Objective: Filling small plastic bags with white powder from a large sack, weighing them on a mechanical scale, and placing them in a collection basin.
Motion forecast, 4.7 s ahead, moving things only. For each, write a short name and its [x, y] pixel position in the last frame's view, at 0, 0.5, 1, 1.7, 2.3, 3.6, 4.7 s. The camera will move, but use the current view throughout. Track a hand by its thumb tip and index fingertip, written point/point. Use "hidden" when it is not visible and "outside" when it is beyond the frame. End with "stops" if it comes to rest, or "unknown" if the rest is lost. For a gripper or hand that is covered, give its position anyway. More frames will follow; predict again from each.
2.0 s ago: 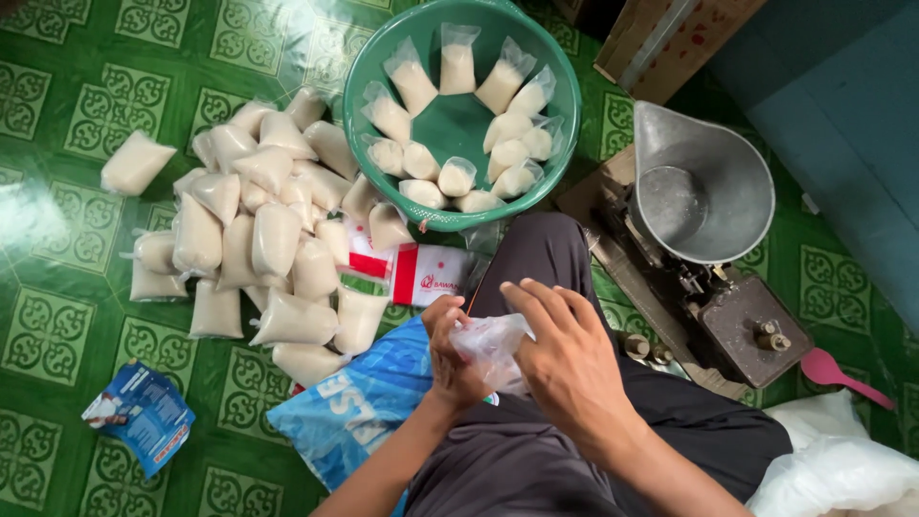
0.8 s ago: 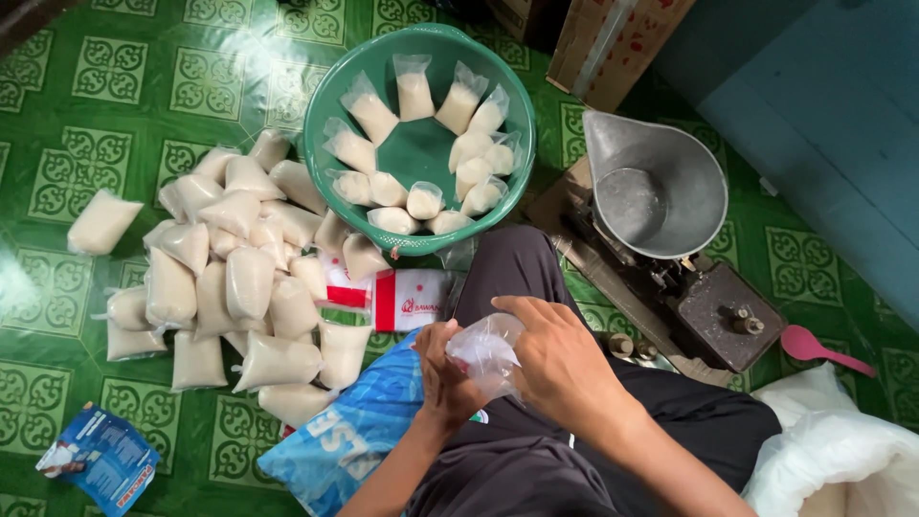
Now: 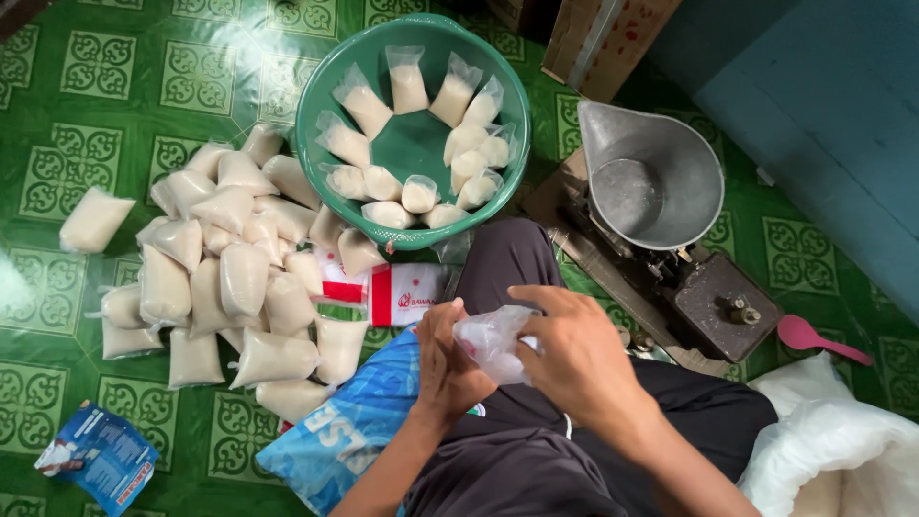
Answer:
pack of clear plastic bags with red print: [492, 342] [483, 338] [428, 287] [515, 324] hidden hidden hidden
small clear plastic bag: hidden [569, 317] [643, 299] [693, 438] [761, 474] outside outside
small clear plastic bag: hidden [567, 320] [633, 306] [655, 417] [680, 416] hidden [700, 348]
left hand: [476, 340]/[460, 300] [498, 338]/[450, 293] [423, 327]/[404, 266] [677, 424]/[685, 417] [687, 452]/[719, 392] outside [909, 481]/[908, 474]
right hand: [519, 352]/[527, 344] [601, 300]/[597, 285] [707, 302]/[711, 304] [695, 450]/[713, 458] [768, 513]/[776, 493] outside outside

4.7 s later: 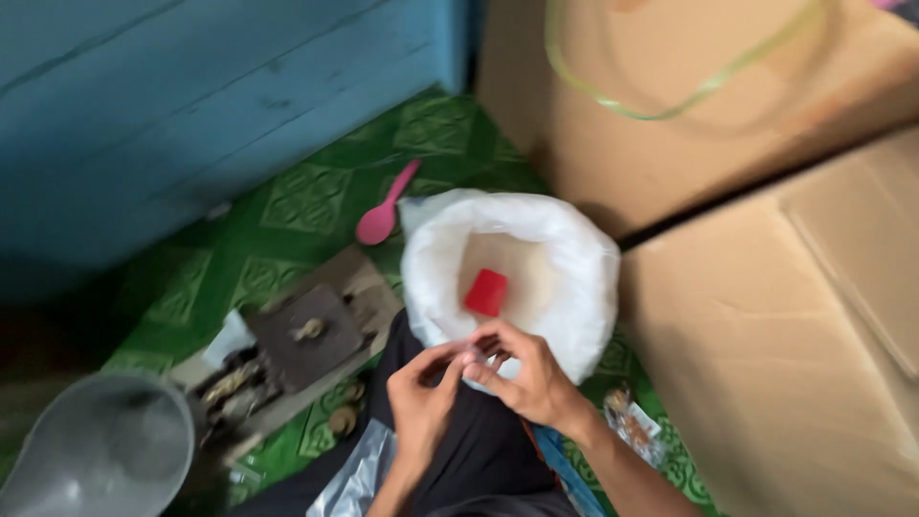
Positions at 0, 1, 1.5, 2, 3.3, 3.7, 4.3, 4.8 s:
small clear plastic bag: [485, 365] [460, 380] [445, 379] [443, 378] [490, 300] [488, 294] [486, 295] [496, 289]
red plastic cup: [485, 293] [485, 293] [496, 285] [487, 278] [531, 282] [522, 275] [518, 278] [528, 269]
left hand: [466, 364]/[465, 349] [447, 389]/[451, 353] [437, 386]/[437, 354] [433, 381]/[439, 349] [493, 303]/[495, 277] [487, 299]/[488, 271] [495, 290]/[498, 266] [497, 294]/[497, 263]
right hand: [465, 373]/[471, 345] [498, 319]/[497, 315] [488, 302]/[503, 267] [480, 304]/[480, 269] [518, 300]/[539, 253] [504, 303]/[524, 253] [502, 315]/[517, 261] [506, 308]/[530, 252]

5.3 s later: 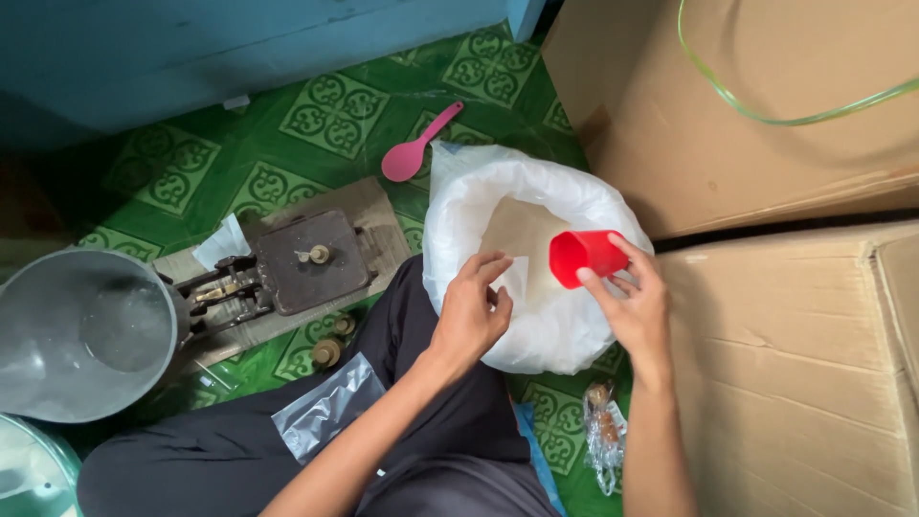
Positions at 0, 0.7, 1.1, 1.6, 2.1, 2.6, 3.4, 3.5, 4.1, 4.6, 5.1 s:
small clear plastic bag: [510, 281] [492, 320] [481, 304] [510, 271] [515, 267] [510, 260] [507, 260] [507, 260] [511, 269] [520, 272] [534, 267]
red plastic cup: [587, 257] [501, 234] [511, 254] [569, 252] [572, 248] [565, 244] [560, 240] [560, 239] [536, 239] [535, 275] [584, 265]
left hand: [499, 293]/[509, 259] [477, 343]/[489, 303] [470, 325]/[488, 290] [493, 284]/[508, 250] [513, 280]/[517, 241] [513, 276]/[511, 237] [507, 278]/[507, 237] [504, 278]/[506, 238] [492, 291]/[510, 256] [504, 292]/[516, 253] [522, 286]/[530, 240]
right hand: [578, 274]/[611, 236] [492, 256]/[494, 225] [508, 271]/[515, 242] [572, 266]/[591, 230] [554, 269]/[593, 222] [522, 269]/[573, 221] [521, 272]/[569, 221] [529, 266]/[578, 218] [532, 262]/[525, 235] [519, 289]/[528, 262] [583, 281]/[604, 247]

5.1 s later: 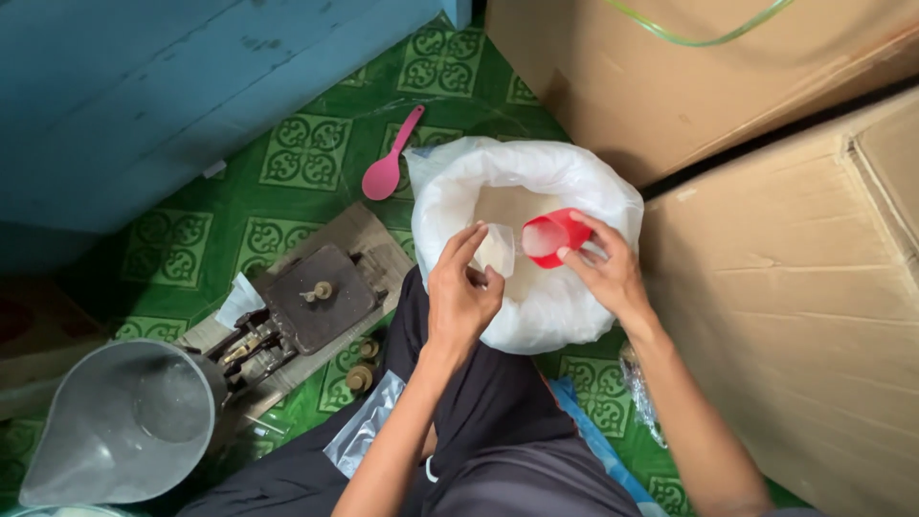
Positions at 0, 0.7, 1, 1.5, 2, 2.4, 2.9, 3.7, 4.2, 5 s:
small clear plastic bag: [494, 253] [496, 250] [496, 250] [493, 252] [486, 259] [492, 253] [476, 258] [469, 254] [479, 255] [466, 256]
red plastic cup: [556, 237] [547, 223] [542, 228] [533, 226] [520, 227] [540, 218] [505, 226] [535, 250] [532, 233] [503, 231]
left hand: [485, 274]/[485, 226] [495, 266]/[490, 223] [497, 268]/[491, 223] [495, 267]/[490, 224] [497, 265]/[493, 221] [490, 271]/[487, 229] [469, 281]/[469, 236] [463, 274]/[463, 228] [477, 275]/[477, 231] [478, 266]/[477, 224]
right hand: [557, 253]/[573, 213] [535, 260]/[556, 200] [523, 268]/[543, 212] [515, 269]/[535, 220] [508, 268]/[519, 230] [526, 251]/[563, 199] [499, 216]/[507, 213] [536, 268]/[557, 228] [520, 273]/[552, 214] [489, 271]/[504, 236]

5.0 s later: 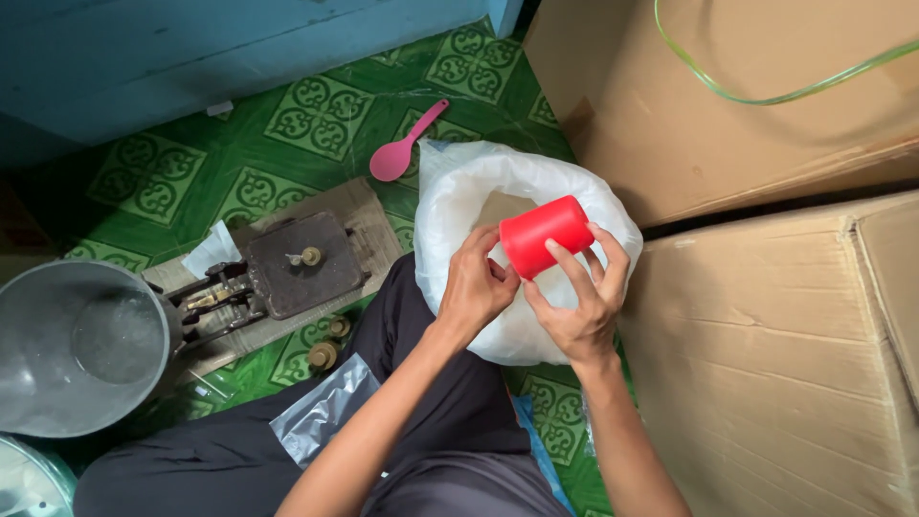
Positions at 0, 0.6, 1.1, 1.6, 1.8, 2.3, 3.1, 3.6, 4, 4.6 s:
small clear plastic bag: [500, 256] [504, 259] [506, 257] [505, 251] [509, 252] [512, 253] [511, 253] [510, 266] [520, 269] [416, 308]
red plastic cup: [546, 236] [538, 237] [547, 245] [558, 255] [580, 251] [561, 243] [567, 233] [532, 265] [522, 291] [508, 331]
left hand: [510, 266]/[514, 226] [492, 274]/[503, 231] [491, 272]/[505, 230] [493, 272]/[503, 226] [497, 275]/[507, 229] [508, 273]/[514, 230] [502, 275]/[506, 234] [497, 290]/[506, 245] [499, 305]/[510, 255] [336, 428]/[368, 403]
right hand: [523, 272]/[549, 239] [524, 262]/[545, 225] [499, 276]/[517, 244] [561, 272]/[585, 237] [574, 271]/[607, 230] [535, 279]/[568, 234] [538, 268]/[584, 231] [506, 300]/[512, 258] [563, 238]/[573, 217] [395, 367]/[396, 361]

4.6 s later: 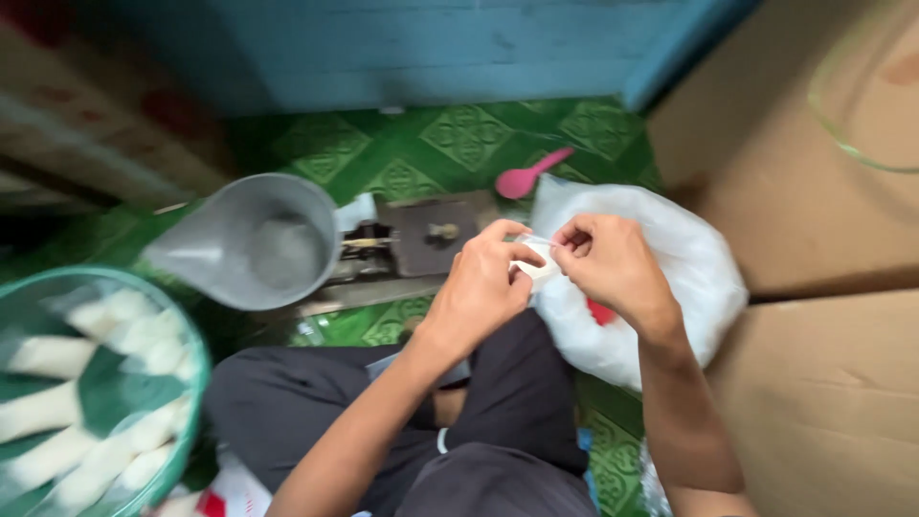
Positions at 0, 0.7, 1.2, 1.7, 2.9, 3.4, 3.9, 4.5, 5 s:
small clear plastic bag: [536, 258] [360, 230] [367, 236] [376, 227] [292, 218] stops
red plastic cup: [602, 310] [602, 310] [602, 310] [602, 310] hidden hidden [623, 241] [643, 238] [665, 226]
left hand: [514, 274]/[540, 267] [269, 257]/[292, 231] [291, 245]/[300, 226] [311, 236]/[313, 221] [634, 269]/[637, 229] [745, 215]/[757, 209] [470, 324]/[464, 317] [471, 362]/[465, 366] [467, 366]/[459, 377]
right hand: [564, 251]/[560, 252] [331, 232]/[340, 234] [336, 239]/[345, 237] [337, 227]/[352, 219] [628, 278]/[615, 265] [624, 264]/[649, 232] [608, 257]/[635, 225] [639, 246]/[655, 224] [667, 242]/[687, 214]

